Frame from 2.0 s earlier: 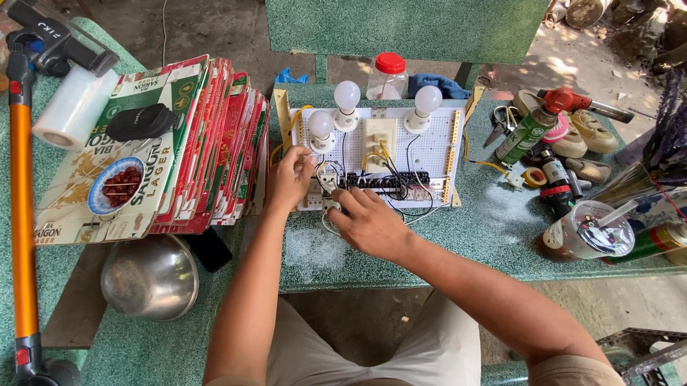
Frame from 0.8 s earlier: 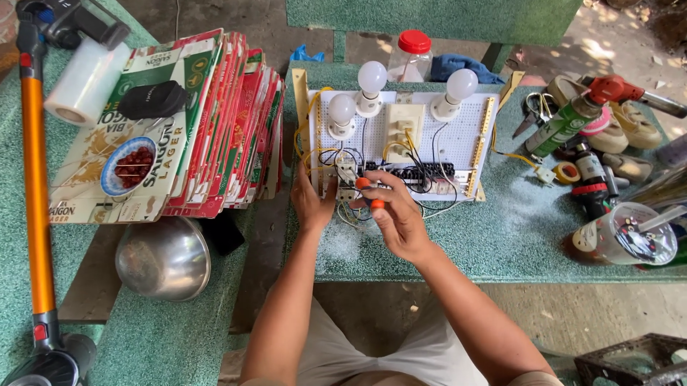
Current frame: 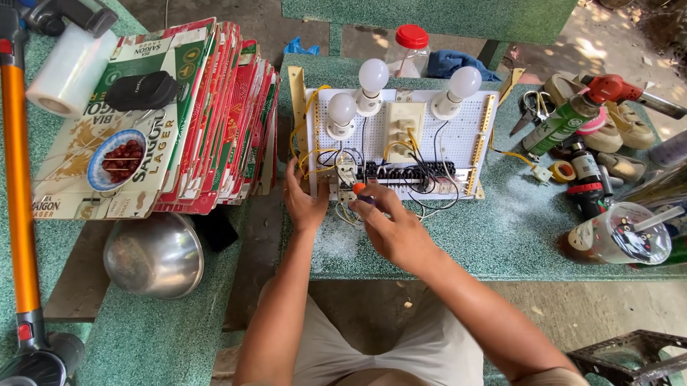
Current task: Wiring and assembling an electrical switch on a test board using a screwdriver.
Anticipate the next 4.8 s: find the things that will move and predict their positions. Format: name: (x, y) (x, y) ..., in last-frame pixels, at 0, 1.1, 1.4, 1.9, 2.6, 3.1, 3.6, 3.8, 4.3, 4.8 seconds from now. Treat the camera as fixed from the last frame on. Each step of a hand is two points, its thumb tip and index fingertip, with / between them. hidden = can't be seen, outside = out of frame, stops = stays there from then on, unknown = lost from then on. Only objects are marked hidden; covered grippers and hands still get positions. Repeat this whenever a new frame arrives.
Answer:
orange and blue screwdriver: (361, 191) (359, 192) (359, 191) (359, 190) hidden hidden hidden hidden (353, 215) (358, 207)
long yellow power cord: (295, 133) (295, 133) (295, 133) (295, 133) (295, 133) (295, 133) (277, 151) (316, 147) (302, 160) (297, 150)
left hand: (325, 180)/(293, 158) (325, 183)/(296, 162) (325, 183)/(296, 164) (325, 182)/(299, 164) (324, 183)/(300, 164) (319, 179)/(300, 164) (331, 151)/(333, 135) (307, 120)/(312, 119) (300, 162)/(301, 164) (306, 177)/(295, 161)
right hand: (362, 215)/(353, 204) (365, 211)/(355, 201) (368, 203)/(366, 202) (358, 202)/(366, 206) (335, 216)/(340, 212) (344, 208)/(341, 205) (348, 213)/(344, 210) (348, 211)/(341, 203) (332, 224)/(325, 204) (351, 220)/(344, 198)

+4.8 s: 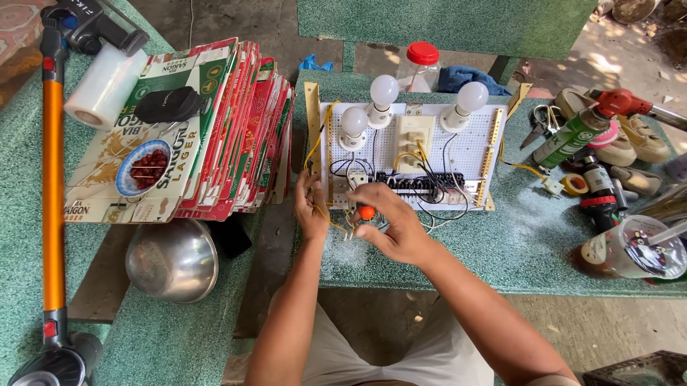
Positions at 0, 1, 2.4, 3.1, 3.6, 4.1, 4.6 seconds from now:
orange and blue screwdriver: (365, 211) (357, 203) (357, 198) (352, 191) (362, 201) (373, 212) (536, 243)
long yellow power cord: (308, 158) (306, 162) (306, 162) (305, 162) (307, 162) (310, 160) (303, 177)
left hand: (316, 185)/(306, 170) (312, 185)/(302, 171) (311, 186)/(310, 178) (313, 183)/(314, 174) (317, 183)/(314, 172) (323, 188)/(326, 186) (332, 227)/(314, 230)
right hand: (358, 224)/(351, 202) (358, 224)/(350, 211) (354, 216)/(348, 210) (354, 205)/(353, 203) (358, 210)/(357, 208) (375, 226)/(381, 222) (542, 260)/(543, 246)

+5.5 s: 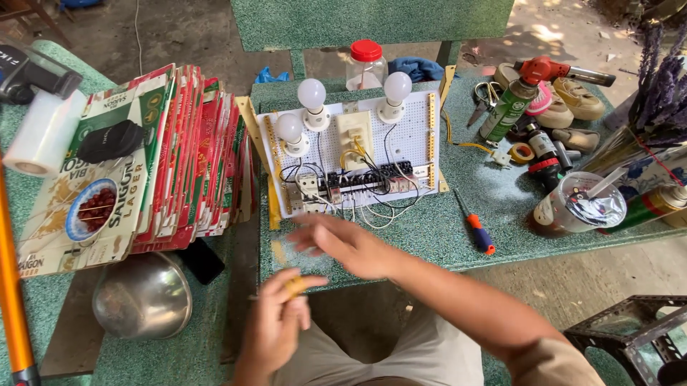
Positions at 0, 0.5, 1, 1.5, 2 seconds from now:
long yellow power cord: (274, 220) (306, 224) (375, 244) (384, 237) (388, 231)
left hand: (296, 298)/(295, 276) (291, 328)/(299, 311) (282, 336)/(289, 337) (297, 338)/(300, 334) (348, 348)/(349, 352)
right hand: (318, 230)/(296, 218) (379, 20)/(380, 13) (460, 170)/(469, 146) (392, 311)/(370, 321) (356, 330)/(358, 315)

